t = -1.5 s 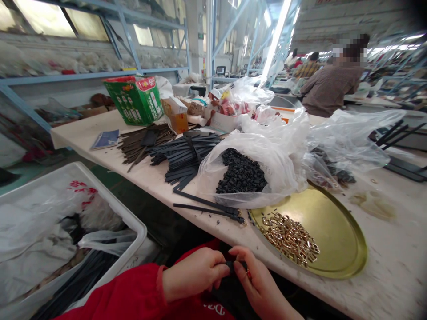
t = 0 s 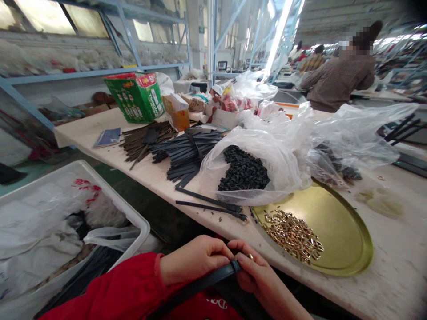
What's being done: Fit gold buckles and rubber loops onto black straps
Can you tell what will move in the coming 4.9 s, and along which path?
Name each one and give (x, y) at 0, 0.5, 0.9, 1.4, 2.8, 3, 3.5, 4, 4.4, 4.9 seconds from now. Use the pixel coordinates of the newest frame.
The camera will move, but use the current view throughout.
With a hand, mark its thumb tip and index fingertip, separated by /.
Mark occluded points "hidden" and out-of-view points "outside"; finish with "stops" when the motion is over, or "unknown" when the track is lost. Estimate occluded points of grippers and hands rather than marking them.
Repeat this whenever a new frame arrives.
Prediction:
black strap with gold buckle: (204, 283) (229, 264) (225, 265) (229, 265) hidden (204, 199) (192, 192) stops
black strap: hidden hidden hidden hidden (181, 177) (174, 180) (203, 229) (201, 216) (206, 204) (206, 203)
left hand: (231, 263)/(235, 268) (232, 262)/(230, 273) (227, 269)/(223, 279) (228, 270)/(221, 281) (181, 171)/(181, 171) (172, 171)/(173, 174) (186, 273)/(189, 268) (207, 202)/(209, 204) (209, 194)/(213, 195) (208, 195)/(215, 189)

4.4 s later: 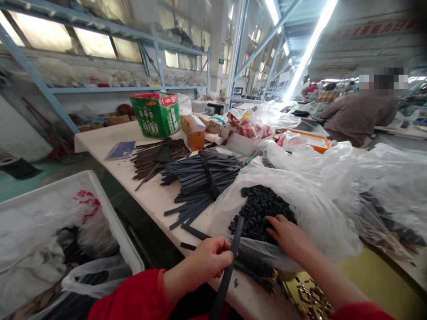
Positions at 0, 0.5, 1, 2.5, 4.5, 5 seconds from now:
black strap: (228, 274) (230, 278) (226, 297) outside outside outside
black rubber loop: hidden hidden (281, 235) outside outside outside
left hand: (233, 259)/(237, 258) (235, 266)/(243, 252) (240, 286)/(247, 271) outside unknown
right hand: (270, 227)/(266, 221) (285, 235)/(275, 229) (286, 239)/(280, 239) outside outside/(275, 313) outside

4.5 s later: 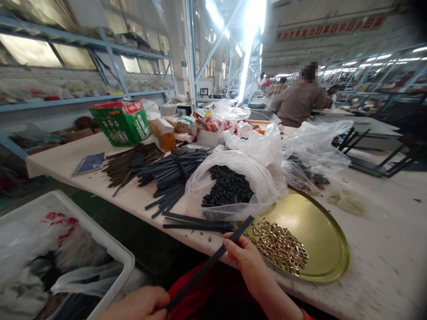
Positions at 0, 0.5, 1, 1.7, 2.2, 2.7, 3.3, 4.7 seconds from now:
black strap: (206, 268) (218, 259) (223, 252) (222, 258) (212, 255) (202, 262) (211, 253) (219, 261)
black rubber loop: (229, 244) (230, 252) (235, 244) (226, 256) hidden hidden hidden hidden
gold buckle: hidden hidden hidden hidden hidden (257, 222) (224, 253) (229, 255)
right hand: (225, 241)/(225, 237) (228, 242)/(227, 248) (235, 236)/(230, 245) (226, 251)/(228, 259) (257, 230)/(257, 229) (261, 228)/(256, 226) (222, 253)/(224, 256) (230, 251)/(228, 248)

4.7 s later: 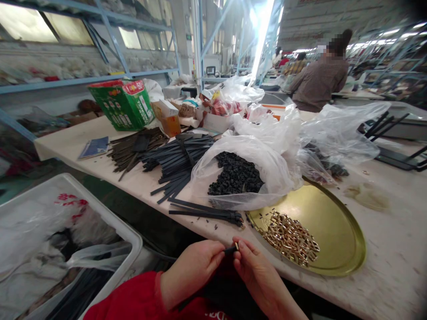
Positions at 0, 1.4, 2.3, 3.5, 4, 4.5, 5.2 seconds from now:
black strap: (225, 252) (220, 221) (211, 209) (213, 235) (215, 246) (213, 248) (214, 251)
gold buckle: (236, 246) (234, 215) hidden (226, 228) (222, 242) (226, 248) (229, 248)
black rubber loop: hidden (241, 192) (225, 203) (227, 227) (229, 239) (226, 252) (225, 251)
left hand: (225, 252)/(223, 265) (220, 226)/(224, 227) (216, 208)/(217, 212) (217, 234)/(219, 240) (222, 251)/(228, 243) (222, 248)/(216, 247) (221, 257)/(224, 249)
right hand: (239, 244)/(235, 239) (238, 193)/(236, 198) (225, 196)/(225, 202) (226, 227)/(229, 230) (228, 236)/(229, 237) (227, 250)/(223, 248) (226, 243)/(229, 246)

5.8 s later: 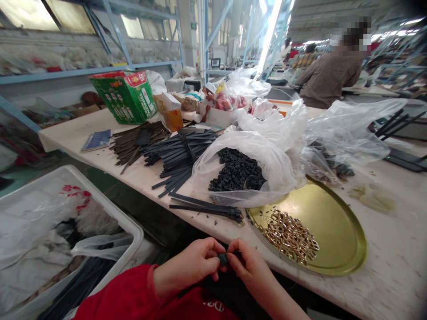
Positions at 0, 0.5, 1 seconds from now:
black strap: (219, 259) (220, 267) (218, 273)
black rubber loop: (222, 259) (223, 268) (224, 275)
black rubber loop: (223, 260) (226, 269) (228, 276)
left hand: (222, 264)/(226, 259) (219, 277)/(229, 270) (224, 284)/(227, 273)
right hand: (226, 255)/(230, 258) (229, 269)/(230, 270) (229, 274)/(232, 273)

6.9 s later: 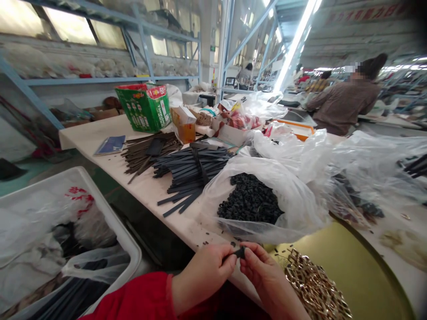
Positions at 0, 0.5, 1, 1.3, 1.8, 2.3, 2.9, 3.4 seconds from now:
black strap: (230, 256) (248, 283) (241, 274) (244, 282) (244, 275) (236, 294) (237, 297) (235, 298)
black rubber loop: (242, 252) (244, 282) hidden hidden hidden hidden hidden hidden
gold buckle: hidden hidden (297, 248) (296, 246) (263, 282) (257, 289) (254, 296) (252, 291)
left hand: (235, 258)/(236, 271) (243, 292)/(250, 269) (248, 278)/(247, 288) (250, 288)/(249, 296) (262, 285)/(257, 282) (238, 299)/(239, 313) (230, 299)/(230, 309) (241, 309)/outside
right hand: (244, 252)/(240, 249) (250, 283)/(243, 278) (302, 258)/(299, 261) (302, 261)/(299, 264) (268, 285)/(267, 276) (263, 297)/(258, 273) (257, 301)/(255, 284) (253, 295)/(252, 293)

